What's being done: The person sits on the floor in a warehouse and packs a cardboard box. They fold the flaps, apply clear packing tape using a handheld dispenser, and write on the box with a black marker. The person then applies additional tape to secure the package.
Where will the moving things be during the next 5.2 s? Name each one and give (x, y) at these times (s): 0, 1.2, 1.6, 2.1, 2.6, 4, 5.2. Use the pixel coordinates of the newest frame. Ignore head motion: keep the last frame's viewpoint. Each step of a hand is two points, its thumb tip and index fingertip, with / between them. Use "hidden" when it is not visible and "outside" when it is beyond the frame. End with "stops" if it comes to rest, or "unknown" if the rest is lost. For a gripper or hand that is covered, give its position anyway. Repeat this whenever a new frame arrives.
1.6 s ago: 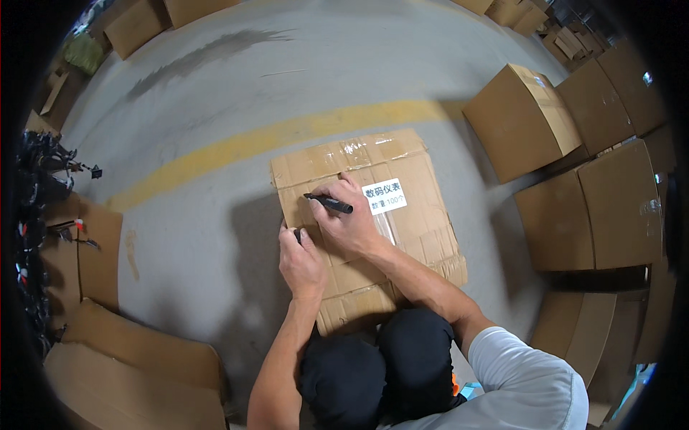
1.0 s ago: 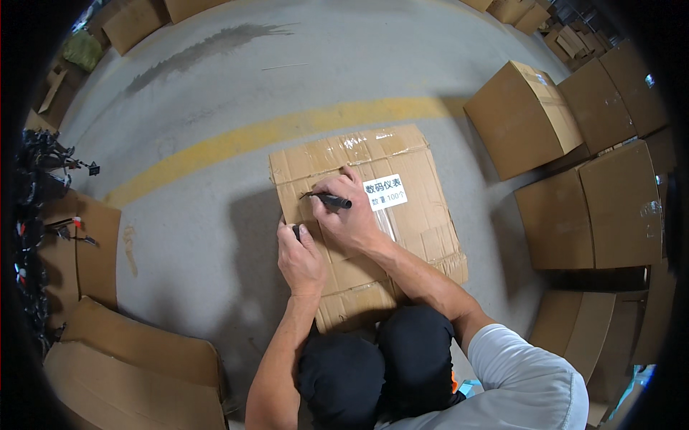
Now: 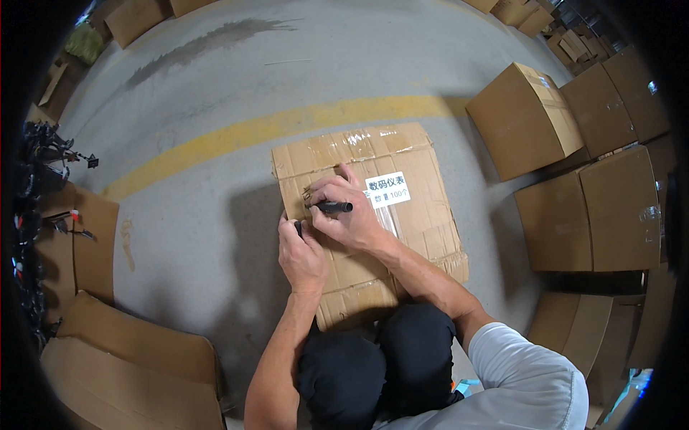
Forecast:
black marker: (333, 206) (346, 193) (346, 201) (355, 191) (359, 188) (361, 187) (361, 235)
right hand: (317, 211)/(319, 203) (333, 191)/(337, 187) (330, 196)/(334, 194) (336, 193)/(340, 190) (339, 186)/(343, 185) (344, 183)/(349, 185) (341, 237)/(344, 228)

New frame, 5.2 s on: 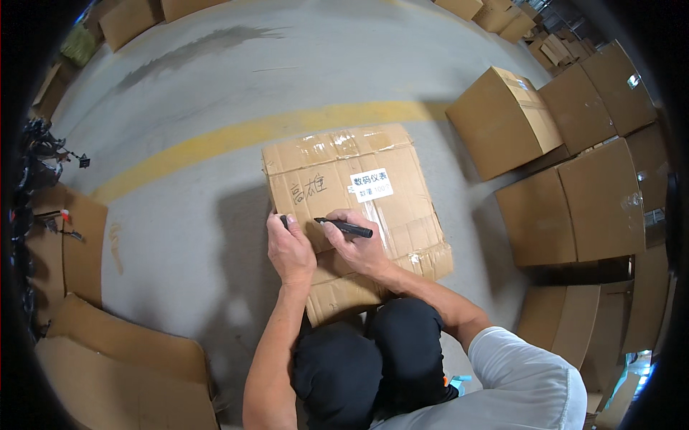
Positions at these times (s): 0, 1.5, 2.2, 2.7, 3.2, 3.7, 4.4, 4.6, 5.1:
black marker: (347, 227) (330, 236) (335, 232) (333, 237) (343, 233) (346, 234) (417, 193) (412, 198) (407, 198)
black marker cap: (284, 220) (271, 227) (272, 225) (271, 225) (270, 225) (268, 227) (266, 219) stops
left hand: (289, 216)/(281, 214) (280, 220)/(271, 217) (279, 218)/(271, 219) (278, 219)/(271, 218) (277, 219)/(271, 220) (276, 220)/(269, 222) (273, 215)/(267, 217) stops
right hand: (327, 229)/(330, 220) (320, 232)/(322, 224) (324, 230)/(324, 222) (322, 236)/(322, 229) (330, 229)/(332, 224) (333, 231)/(336, 228) (400, 189)/(397, 185) (399, 192)/(398, 191) (394, 195)/(395, 197)

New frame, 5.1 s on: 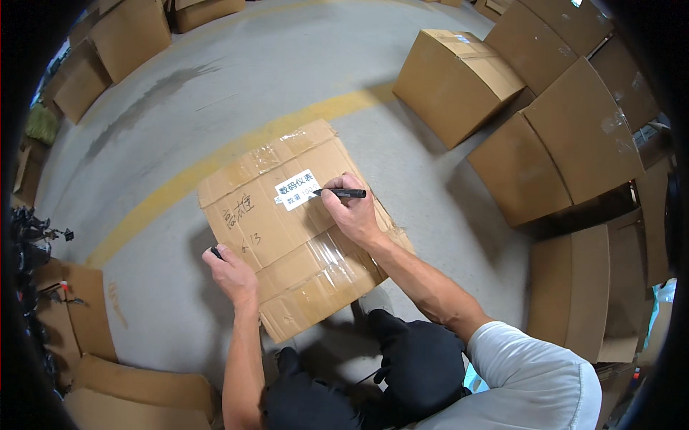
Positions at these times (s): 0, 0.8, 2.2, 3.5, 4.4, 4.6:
black marker: (342, 192) (339, 196) (332, 196) (404, 281) (456, 398) outside
black marker cap: (216, 253) (217, 251) (218, 251) (254, 332) hidden hidden
left hand: (220, 245)/(219, 249) (221, 244)/(219, 247) (221, 244)/(219, 247) (229, 320)/(250, 306) (373, 390)/(373, 372) (354, 402)/(366, 369)
right hand: (326, 194)/(330, 195) (322, 198)/(326, 197) (316, 199)/(319, 194) (376, 273)/(362, 269) (431, 417)/(415, 405) outside/(435, 427)

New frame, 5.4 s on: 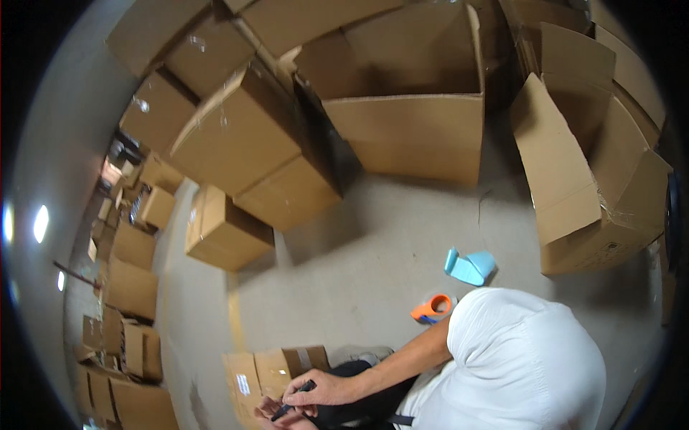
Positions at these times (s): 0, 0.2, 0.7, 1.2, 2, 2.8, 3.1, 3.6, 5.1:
black marker: (294, 399) (318, 411) (378, 304) (429, 291) stops
orange and blue tape dispenser: (434, 310) (434, 310) (434, 310) (419, 326) (237, 397) (236, 405) (220, 399) (222, 412) (223, 327)
left hand: (261, 422)/(264, 406) outside (260, 406)/(264, 382) outside (234, 406)/(236, 393) (220, 425)/(224, 424) outside (293, 415)/(299, 416) (235, 353)/(236, 356)
right hand: (287, 402)/(287, 407) (311, 418)/(304, 418) (388, 297)/(387, 304) (431, 320)/(441, 307) (275, 389)/(262, 376) (250, 399)/(263, 389) (227, 391)/(237, 379) (228, 407)/(228, 394) (226, 319)/(237, 313)

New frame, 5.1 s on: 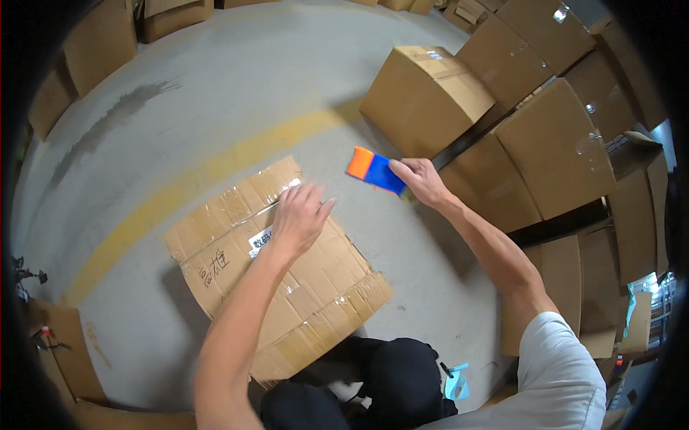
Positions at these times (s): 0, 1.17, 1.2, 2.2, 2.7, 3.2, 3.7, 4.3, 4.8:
orange and blue tape dispenser: (380, 173) (282, 314) (280, 315) (345, 231) (410, 251) (321, 394) (273, 355) (331, 315) (428, 228)
left hand: (327, 200)/(313, 196) (208, 331)/(215, 332) (217, 327)/(224, 328) (368, 268)/(359, 253) (334, 247)/(335, 243) (255, 395)/(261, 386) (255, 323)/(253, 323) (194, 345)/(181, 336) (376, 303)/(379, 275)
right hand: (388, 169)/(394, 182) (291, 321)/(311, 294) (287, 323)/(307, 296) (358, 244)/(364, 235) (424, 250)/(425, 249) (341, 404)/(339, 364) (295, 358)/(318, 332) (353, 319)/(364, 290) (434, 235)/(440, 223)

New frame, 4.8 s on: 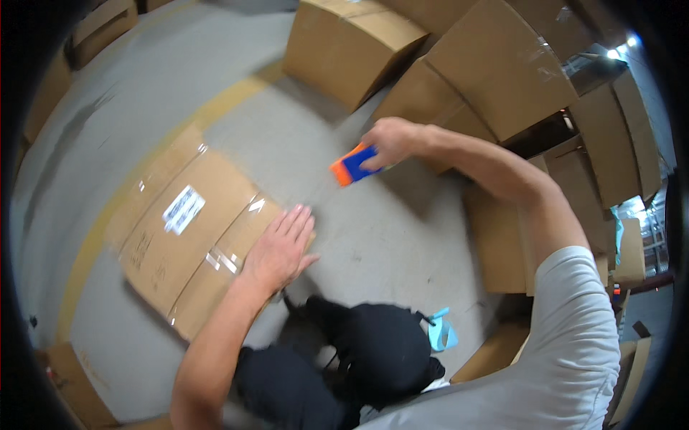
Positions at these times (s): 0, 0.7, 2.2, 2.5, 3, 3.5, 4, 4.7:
orange and blue tape dispenser: (358, 163) (328, 199) (145, 270) (149, 273) (292, 355) (254, 386) (278, 280) (220, 197)
left hand: (310, 255)/(305, 224) (303, 236)/(287, 220) (132, 259)/(135, 263) (158, 297)/(158, 292) (153, 329)/(155, 319) (143, 377)/(175, 337) (168, 239)/(178, 249) (155, 156)/(151, 147)
right hand: (365, 169)/(372, 155) (330, 195)/(341, 199) (130, 264)/(165, 260) (145, 278)/(174, 274) (276, 334)/(278, 345) outside/(296, 368) (295, 292)/(294, 275) (233, 196)/(247, 207)

